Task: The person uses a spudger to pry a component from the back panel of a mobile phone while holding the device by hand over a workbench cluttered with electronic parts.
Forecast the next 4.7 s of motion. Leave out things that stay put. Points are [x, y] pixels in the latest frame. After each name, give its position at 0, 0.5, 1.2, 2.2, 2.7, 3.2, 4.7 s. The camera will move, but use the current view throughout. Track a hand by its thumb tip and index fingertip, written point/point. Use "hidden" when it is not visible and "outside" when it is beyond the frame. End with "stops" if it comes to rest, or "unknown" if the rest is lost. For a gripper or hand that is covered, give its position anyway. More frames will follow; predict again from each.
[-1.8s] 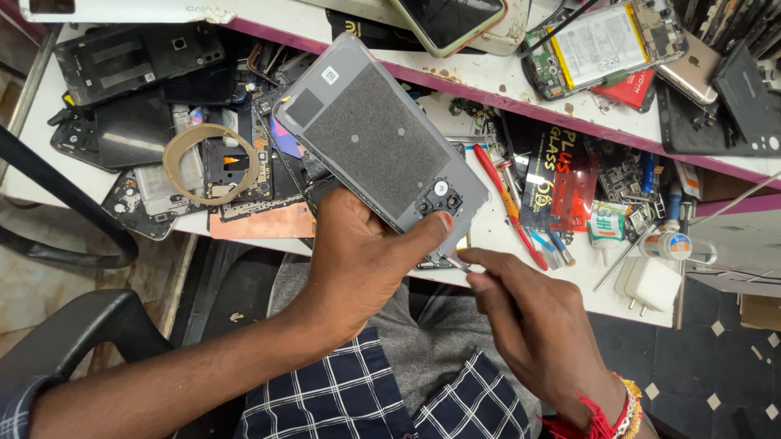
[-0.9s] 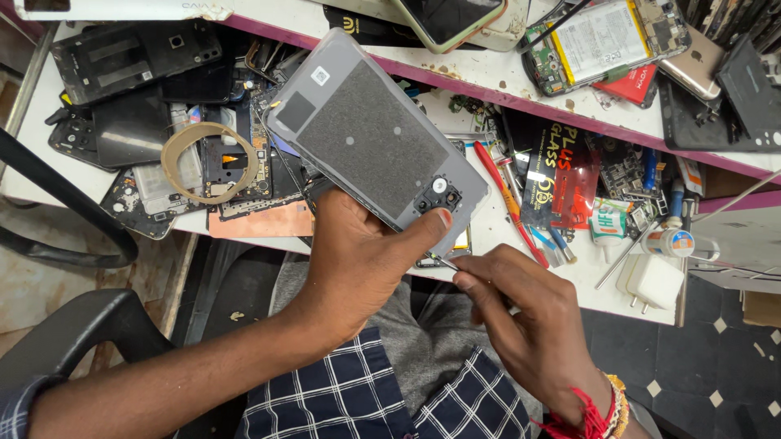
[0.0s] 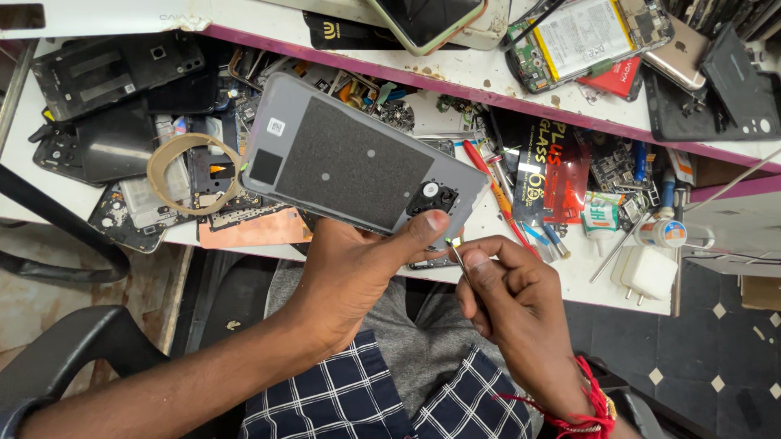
gray phone back panel: [362, 162] [382, 154] [387, 164] [381, 161] [382, 161] [378, 159] [370, 166]
thin metal prying tool (tweezers): [461, 262] [470, 252] hidden [478, 233] [484, 235] [475, 234] hidden
left hand: [437, 221]/[436, 203] [414, 201]/[445, 203] [414, 209]/[427, 198] [412, 201]/[426, 193] [412, 198]/[427, 189] [411, 197]/[425, 185] [400, 201]/[408, 189]
right hand: [474, 255]/[454, 265] [482, 246]/[465, 254] [511, 234]/[489, 241] [491, 247]/[479, 237] [487, 251]/[487, 237] [484, 255]/[471, 245] [539, 224]/[526, 220]

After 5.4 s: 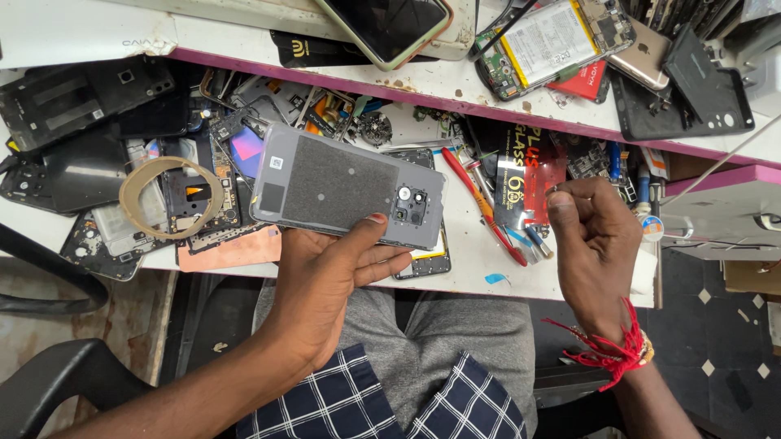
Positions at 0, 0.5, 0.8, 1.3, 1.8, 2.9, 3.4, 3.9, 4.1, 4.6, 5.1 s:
gray phone back panel: [347, 187] [349, 192] [352, 193] [352, 195] [401, 209] [390, 306] [394, 304] [386, 308] [383, 302] [373, 297] [375, 300]
thin metal prying tool (tweezers): hidden hidden hidden [486, 217] [480, 247] hidden hidden hidden hidden [471, 248] [468, 246]
left hand: [377, 221]/[383, 212] [379, 224]/[385, 214] [380, 227]/[375, 210] [382, 226]/[385, 218] [415, 240]/[434, 232] [426, 297]/[425, 282] [433, 305]/[433, 287] [424, 298]/[437, 273] [416, 290]/[434, 266] [419, 276]/[430, 270] [421, 280]/[429, 272]
right hand: [554, 196]/[553, 201] [532, 205]/[533, 213] [515, 208]/[518, 200] [490, 223]/[487, 212] [499, 224]/[483, 243] [513, 239]/[499, 245] unknown

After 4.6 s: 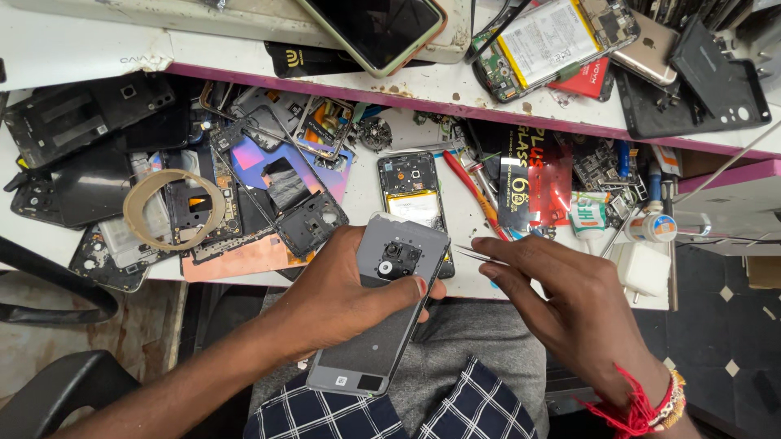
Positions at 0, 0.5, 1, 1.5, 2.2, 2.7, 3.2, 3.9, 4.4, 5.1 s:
left hand: [425, 285]/[436, 277] [427, 289]/[436, 280] [428, 294]/[436, 282] [429, 294]/[437, 287] [427, 299]/[442, 290] [427, 297]/[442, 288] [427, 298]/[441, 286] [431, 298]/[444, 291] [432, 293]/[442, 283] [428, 291]/[441, 284]
right hand: [492, 275]/[482, 241] [493, 271]/[478, 233] [499, 270]/[483, 242] [499, 271]/[491, 245] [492, 279]/[488, 260] [495, 277]/[495, 263] [495, 280]/[489, 262] [495, 275]/[484, 258] [491, 274]/[481, 250] [483, 285]/[490, 259]

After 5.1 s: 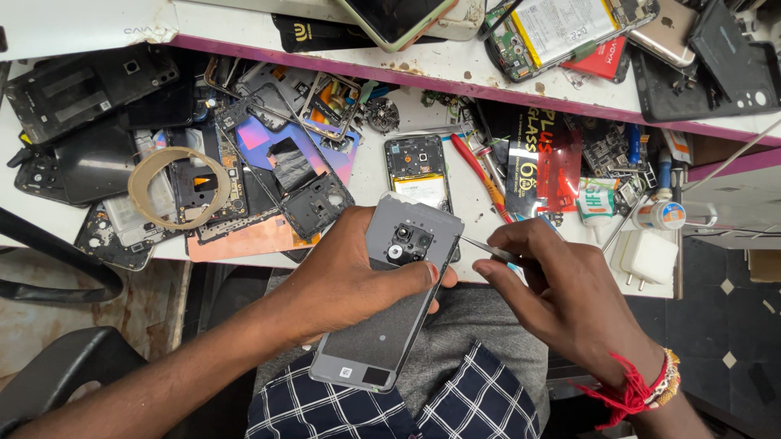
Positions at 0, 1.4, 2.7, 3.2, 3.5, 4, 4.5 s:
thin metal prying tool (tweezers): [492, 250] [478, 236] [459, 248] [465, 255] stops
left hand: [435, 273]/[448, 266] [431, 269]/[444, 247] [438, 265]/[438, 253] stops
right hand: [489, 269]/[498, 243] [499, 252]/[489, 227] [492, 269]/[468, 246] [477, 276]/[475, 247] [481, 272]/[469, 245] [480, 270]/[467, 244] [479, 271]/[470, 249]

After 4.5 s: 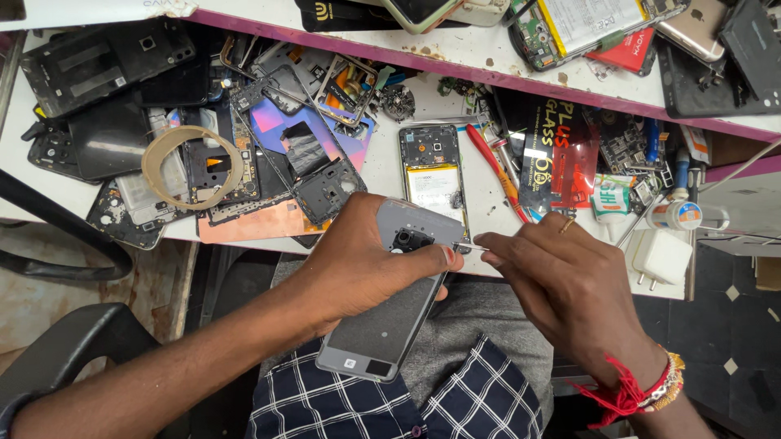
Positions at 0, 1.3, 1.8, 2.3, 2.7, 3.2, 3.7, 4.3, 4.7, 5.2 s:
left hand: [458, 257]/[459, 247] [455, 254]/[453, 247] [447, 257]/[454, 246] [440, 255]/[450, 247] [439, 257]/[452, 248] [440, 255]/[451, 251] [434, 251]/[446, 243] [436, 249]/[445, 244] stops
right hand: [493, 264]/[485, 241] [484, 273]/[484, 247] [488, 275]/[488, 248] [482, 277]/[476, 250] [486, 277]/[487, 248] [482, 272]/[480, 239] [482, 270]/[477, 239] [483, 280]/[475, 248] [482, 274]/[475, 246] [475, 285]/[472, 253]

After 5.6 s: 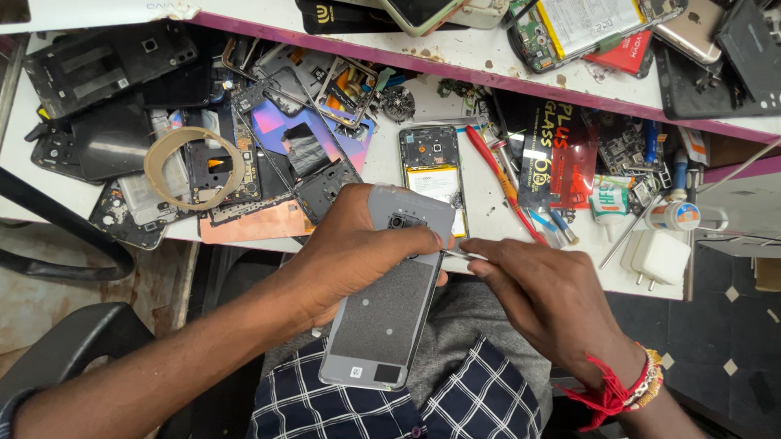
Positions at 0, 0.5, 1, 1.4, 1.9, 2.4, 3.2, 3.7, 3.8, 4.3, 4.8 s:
thin metal prying tool (tweezers): [469, 256] [463, 258] [457, 257] [451, 259] [447, 262] [455, 269] [455, 262] [450, 264] [449, 268] stops
left hand: [437, 245]/[445, 240] [440, 242]/[447, 237] [434, 240]/[443, 238] [437, 239]/[445, 235] [433, 245]/[440, 238] [433, 246]/[440, 239] [428, 237]/[436, 225] stops
right hand: [480, 272]/[473, 245] [479, 273]/[470, 253] [479, 276]/[464, 248] [471, 278]/[467, 260] [469, 282]/[459, 258] [465, 286]/[461, 265] [467, 282]/[458, 251] [465, 283]/[459, 256] [461, 290]/[461, 259] stops

